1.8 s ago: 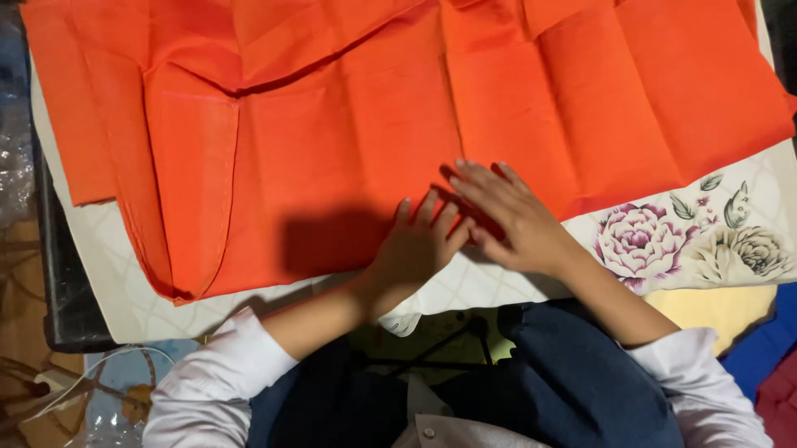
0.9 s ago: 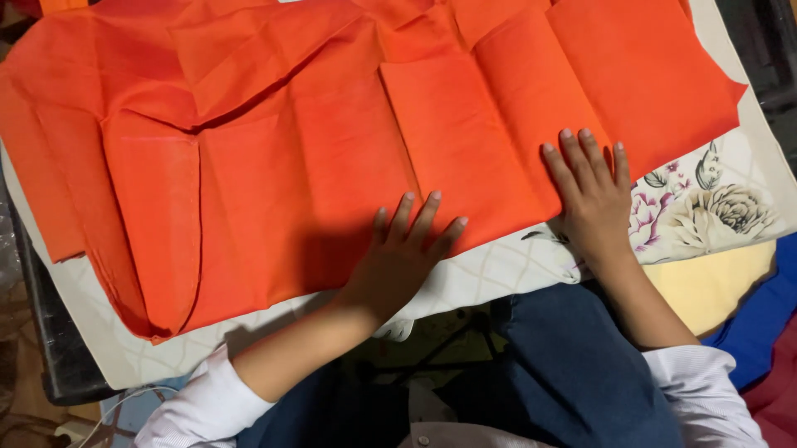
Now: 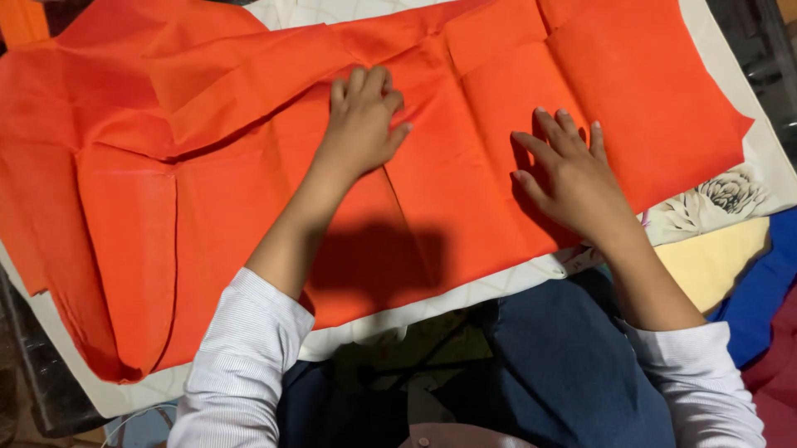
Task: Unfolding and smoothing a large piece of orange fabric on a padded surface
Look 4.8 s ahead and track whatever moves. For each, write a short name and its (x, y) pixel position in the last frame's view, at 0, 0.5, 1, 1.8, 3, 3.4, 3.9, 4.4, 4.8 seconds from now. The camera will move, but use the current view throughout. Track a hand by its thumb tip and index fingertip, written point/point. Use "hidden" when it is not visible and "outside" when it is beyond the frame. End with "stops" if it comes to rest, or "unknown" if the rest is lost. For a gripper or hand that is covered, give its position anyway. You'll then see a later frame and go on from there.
large orange fabric: (367, 168) (372, 164) (370, 147) (366, 144) (358, 148) (351, 151) (358, 150) (350, 152) (347, 150)
left hand: (407, 125)/(394, 110) (402, 95)/(392, 90) (495, 204)/(488, 152) (554, 192)/(556, 151) (619, 167)/(623, 116) (616, 167)/(618, 117) (614, 170)/(617, 119) (610, 172)/(615, 120) (561, 168)/(573, 131)
right hand: (521, 179)/(522, 137) (527, 171)/(531, 130) (492, 173)/(489, 130) (568, 141)/(567, 96) (738, 126)/(715, 108) (706, 134)/(721, 120) (733, 99)/(749, 65) (651, 103)/(653, 66) (606, 133)/(615, 78)

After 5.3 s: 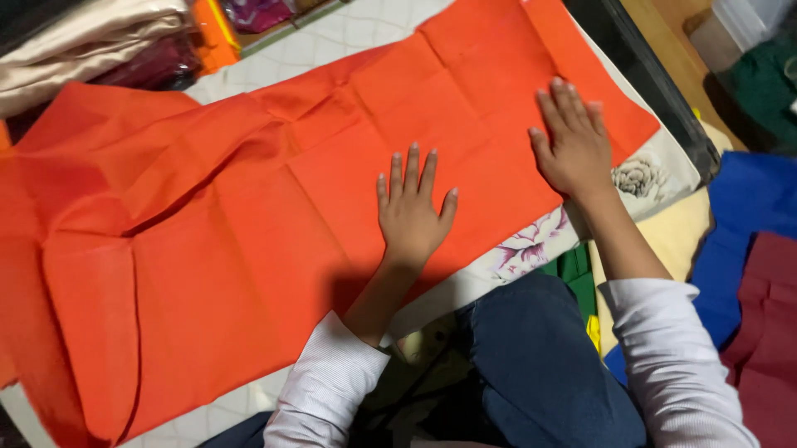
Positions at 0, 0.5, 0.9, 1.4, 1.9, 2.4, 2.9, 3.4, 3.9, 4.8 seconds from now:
large orange fabric: (305, 199) (305, 204) (304, 197) (303, 184) (288, 202) (303, 190) (285, 198) (282, 221) (288, 249) (323, 225)
left hand: (454, 191)/(433, 152) (384, 209)/(374, 175) (327, 250)/(310, 211) (276, 263)/(257, 233) (217, 292)/(179, 265) (156, 300)/(98, 290) (97, 308)/(22, 301) (125, 322)/(84, 300) (104, 325)/(84, 325) (64, 228)/(25, 251)
right hand: (533, 131)/(539, 94) (379, 175)/(372, 133) (324, 211)/(301, 180) (299, 218)/(273, 174) (255, 274)/(226, 236) (260, 271)/(234, 235) (249, 353)/(205, 326) (287, 367)/(264, 351) (262, 379)/(257, 375) (167, 339)/(131, 331)

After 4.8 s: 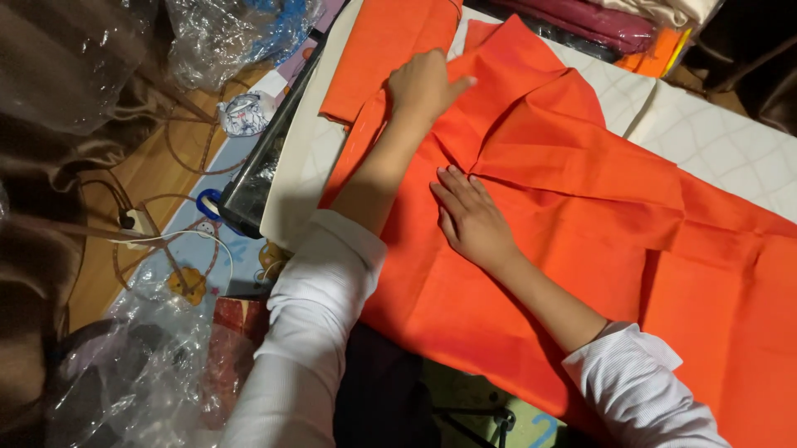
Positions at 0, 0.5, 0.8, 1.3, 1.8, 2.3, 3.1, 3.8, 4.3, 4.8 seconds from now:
large orange fabric: (604, 268) (606, 270) (603, 261) (610, 267) (610, 259) (590, 271) (605, 281) (583, 277) (581, 274) (607, 285)
left hand: (468, 73)/(433, 60) (451, 133)/(459, 109) (436, 172)/(429, 133) (409, 163)/(417, 122) (497, 206)/(499, 160) (550, 244)/(571, 210) (615, 278)/(637, 234) (692, 304)/(711, 262) (790, 255)/outside outside
right hand: (442, 211)/(436, 182) (448, 209)/(446, 169) (450, 190)/(451, 150) (514, 186)/(513, 148) (525, 206)/(527, 164) (657, 256)/(662, 225) (713, 281)/(740, 255) (723, 300)/(740, 266) (786, 318)/outside outside

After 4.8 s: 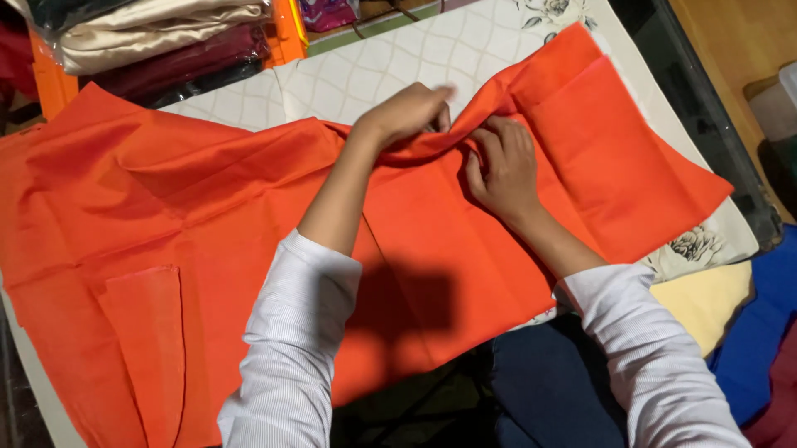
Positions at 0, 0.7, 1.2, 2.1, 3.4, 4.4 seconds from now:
large orange fabric: (342, 243) (342, 240) (348, 229) (355, 190) (353, 180) (343, 170)
left hand: (451, 100)/(444, 134) (454, 146)/(458, 146) (444, 13)/outside (486, 143)/(475, 104) (465, 139)/(460, 131) (441, 113)/(446, 99)
right hand: (471, 153)/(471, 133) (475, 157)/(479, 137) (480, 151)/(487, 130) (541, 106)/(551, 70) (555, 78)/(558, 73) (522, 45)/(529, 37)

